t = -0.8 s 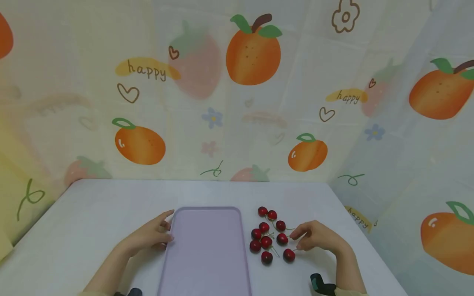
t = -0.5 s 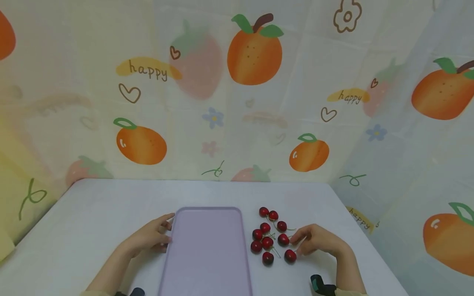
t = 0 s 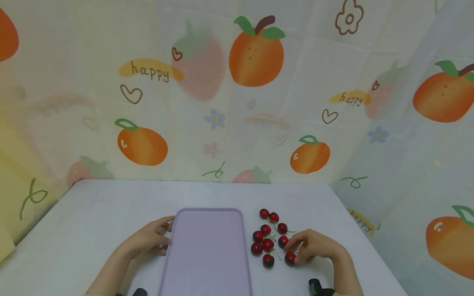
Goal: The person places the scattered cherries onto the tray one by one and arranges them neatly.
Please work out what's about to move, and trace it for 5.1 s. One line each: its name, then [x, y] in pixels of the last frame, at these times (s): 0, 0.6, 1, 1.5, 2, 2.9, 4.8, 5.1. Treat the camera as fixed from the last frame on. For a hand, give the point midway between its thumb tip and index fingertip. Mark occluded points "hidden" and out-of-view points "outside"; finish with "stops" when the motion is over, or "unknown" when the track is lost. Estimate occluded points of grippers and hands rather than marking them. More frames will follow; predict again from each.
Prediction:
red cherry: [290, 258] [290, 258] [288, 256] [273, 237] [242, 219] [201, 202] [184, 218] [185, 218]
right hand: [284, 253] [283, 255] [282, 253] [267, 237] [236, 219] [196, 202] [180, 217] [181, 215]

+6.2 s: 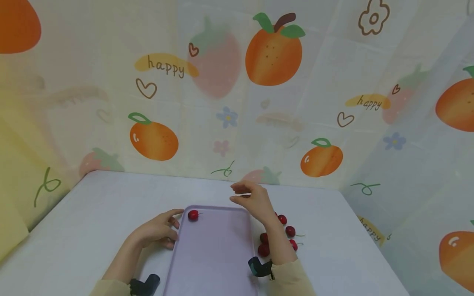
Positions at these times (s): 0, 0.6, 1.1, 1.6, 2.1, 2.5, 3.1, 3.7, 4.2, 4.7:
red cherry: [293, 245] [293, 245] [293, 245] [293, 245] [293, 248] [292, 246] [293, 248] [292, 244] [286, 233] [277, 229]
right hand: [227, 192] [267, 199] [284, 218] [290, 233] [289, 239] [288, 244] [286, 245] [285, 241] [280, 232] [270, 227]

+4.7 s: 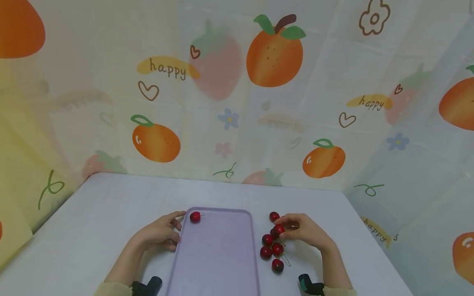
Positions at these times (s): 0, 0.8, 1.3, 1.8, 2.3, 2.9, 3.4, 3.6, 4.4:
red cherry: [279, 230] [255, 216] [240, 209] [221, 211] [208, 214] [196, 223] [193, 229] [192, 231] [192, 234]
right hand: [273, 229] [250, 216] [235, 208] [216, 209] [203, 214] [192, 222] [188, 228] [188, 230] [189, 233]

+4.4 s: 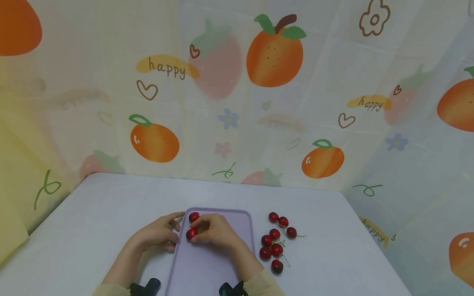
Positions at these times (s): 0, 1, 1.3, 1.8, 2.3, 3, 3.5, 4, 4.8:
right hand: [188, 233] [188, 233] [189, 231] [191, 224] [206, 214] [248, 207] [276, 207] [286, 212] [288, 224]

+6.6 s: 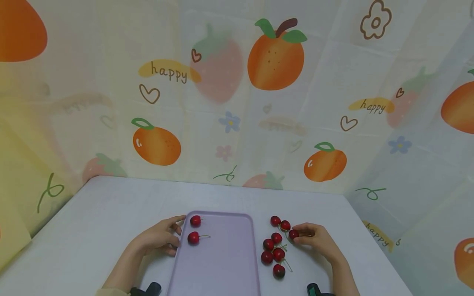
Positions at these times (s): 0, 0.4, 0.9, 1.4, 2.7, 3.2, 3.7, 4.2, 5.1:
red cherry: [293, 234] [293, 232] [288, 226] [272, 221] [227, 219] [211, 227] [201, 234] [195, 241] [192, 253]
right hand: [288, 232] [288, 229] [281, 224] [267, 220] [222, 218] [206, 225] [196, 232] [191, 240] [187, 252]

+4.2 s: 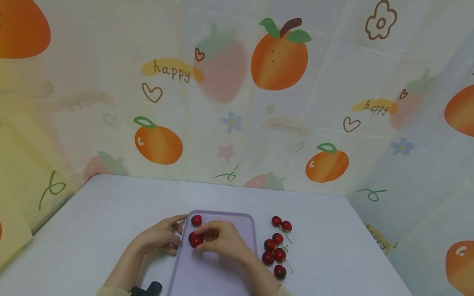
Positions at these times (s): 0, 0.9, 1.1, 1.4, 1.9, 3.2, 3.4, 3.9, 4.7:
red cherry: [197, 241] [194, 252] stops
right hand: [192, 240] [189, 252] [189, 253] [188, 254] [187, 254] [203, 238] [211, 232] [238, 218] [269, 226]

